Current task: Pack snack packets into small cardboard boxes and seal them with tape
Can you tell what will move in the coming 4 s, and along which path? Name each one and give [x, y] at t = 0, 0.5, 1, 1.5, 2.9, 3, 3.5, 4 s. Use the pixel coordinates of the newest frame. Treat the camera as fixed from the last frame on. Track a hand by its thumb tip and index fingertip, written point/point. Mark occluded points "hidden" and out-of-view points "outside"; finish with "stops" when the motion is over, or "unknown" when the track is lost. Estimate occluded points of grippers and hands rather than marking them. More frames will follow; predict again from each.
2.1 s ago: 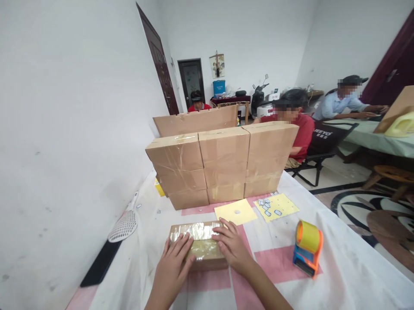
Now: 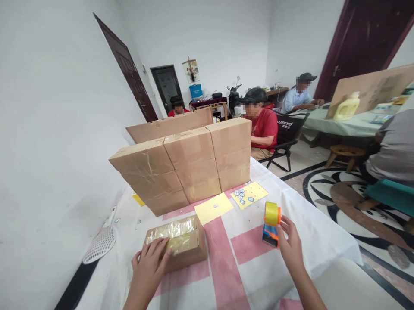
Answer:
orange and blue tape dispenser with yellow roll: [272, 224] [272, 225] [269, 225] [237, 247] [230, 239] [231, 242] [232, 247] [236, 247]
strip of clear tape: hidden hidden hidden hidden [230, 271] [227, 276] [228, 283] [233, 300]
left hand: [167, 249]/[170, 239] [167, 251]/[170, 240] [166, 247]/[168, 240] [201, 269]/[207, 263] [228, 271]/[231, 289] [229, 273]/[231, 292] [230, 274]/[234, 294] [230, 278]/[231, 298]
right hand: [278, 224]/[281, 216] [274, 219]/[272, 216] [268, 219]/[264, 218] [240, 238]/[230, 237] [238, 227]/[232, 232] [240, 226]/[234, 230] [242, 227]/[236, 234] [246, 227]/[239, 237]

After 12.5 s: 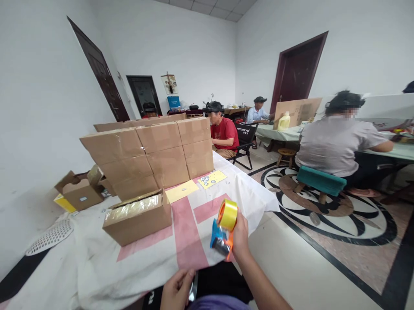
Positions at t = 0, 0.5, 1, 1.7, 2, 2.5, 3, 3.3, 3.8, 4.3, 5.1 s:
orange and blue tape dispenser with yellow roll: [224, 228] [218, 191] stops
strip of clear tape: [193, 288] [187, 280] [181, 273] [178, 278] [162, 266] [157, 197] [152, 197] [153, 199] hidden hidden hidden
right hand: [237, 208]/[228, 215] [218, 181]/[218, 186] [205, 202]/[205, 200] [170, 270]/[171, 265] [166, 262]/[169, 262] [160, 199]/[163, 203] [156, 193]/[158, 196] [157, 194]/[159, 196] [170, 187]/[169, 185] [174, 208]/[169, 205] [197, 178]/[199, 176]

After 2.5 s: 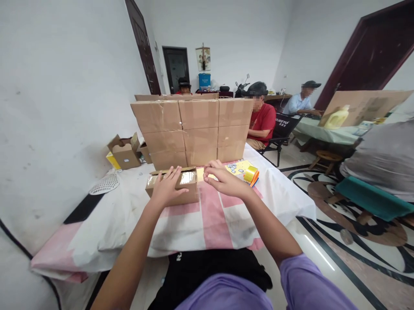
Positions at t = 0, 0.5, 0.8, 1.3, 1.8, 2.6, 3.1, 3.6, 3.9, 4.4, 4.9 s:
small taped cardboard box: [173, 187] [172, 187] [173, 186] [172, 186] [172, 186] [172, 183] [173, 183] [174, 184] [175, 185] [195, 174] [195, 174]
strip of clear tape: [202, 176] [187, 173] [187, 175] hidden hidden hidden hidden hidden hidden hidden hidden
left hand: [186, 187]/[181, 169] [186, 190]/[182, 171] [185, 190]/[188, 177] [185, 190]/[189, 179] [184, 190]/[191, 181] [185, 189]/[192, 178] [185, 188]/[192, 177] [186, 189]/[193, 178] [188, 189]/[192, 178] [230, 163]/[230, 165] [236, 160]/[232, 163]
right hand: [205, 178]/[206, 182] [191, 170]/[192, 173] [191, 171]/[192, 174] [202, 167]/[201, 165] [203, 188]/[199, 184] [225, 164]/[227, 162] [226, 165]/[228, 163] [229, 164]/[230, 162] [227, 167]/[229, 164] [227, 166]/[228, 163] [230, 163]/[231, 161]

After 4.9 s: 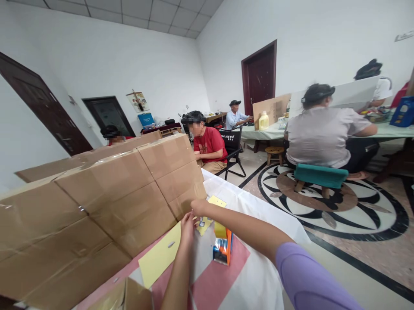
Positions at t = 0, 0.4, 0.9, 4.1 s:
small taped cardboard box: [124, 298] [124, 298] [124, 298] outside
small blue and white sticker: hidden [192, 211] [189, 216] [166, 283]
left hand: [195, 210]/[194, 213] [192, 209]/[191, 213] [185, 220]/[190, 220] outside
right hand: [191, 215]/[193, 211] [193, 212]/[193, 212] [190, 220]/[189, 223] [164, 286]/[164, 292]

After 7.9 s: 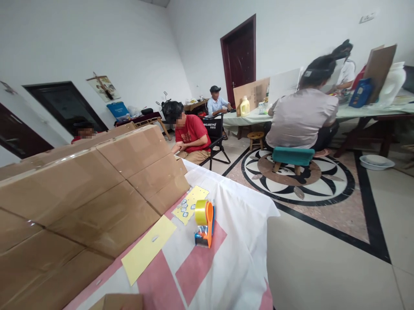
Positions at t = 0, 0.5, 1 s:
small taped cardboard box: [120, 303] outside [225, 180]

